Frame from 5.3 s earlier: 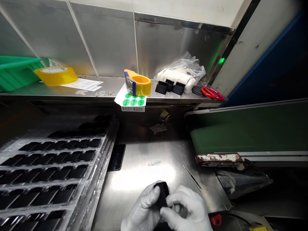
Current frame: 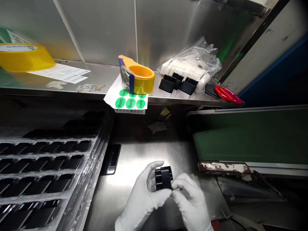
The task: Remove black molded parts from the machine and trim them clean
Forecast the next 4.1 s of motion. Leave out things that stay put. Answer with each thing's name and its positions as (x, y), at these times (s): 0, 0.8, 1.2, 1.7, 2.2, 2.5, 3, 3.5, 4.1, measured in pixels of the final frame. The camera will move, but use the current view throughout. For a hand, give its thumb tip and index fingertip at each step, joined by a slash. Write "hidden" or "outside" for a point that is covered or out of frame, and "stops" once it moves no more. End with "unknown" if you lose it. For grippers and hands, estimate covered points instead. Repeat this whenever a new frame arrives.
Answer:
black molded housing: (164, 178) (163, 182) (161, 202) (166, 218) (166, 202) (152, 197) (162, 225) outside outside
left hand: (171, 197)/(164, 166) (169, 201)/(169, 177) (167, 225)/(178, 230) outside outside outside/(177, 222) outside unknown
right hand: (172, 189)/(170, 192) (173, 193)/(177, 208) outside/(172, 194) outside/(182, 206) outside/(193, 229) outside outside unknown

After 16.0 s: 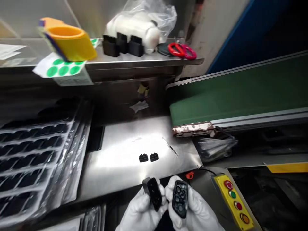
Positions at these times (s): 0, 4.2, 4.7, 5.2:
black molded housing: (153, 193) (171, 200) (128, 190) (124, 199)
slim metal trimming knife: (171, 148) hidden (168, 184) (162, 186)
left hand: (153, 196)/(158, 193) outside/(189, 206) (126, 226)/(132, 199) outside/(128, 212)

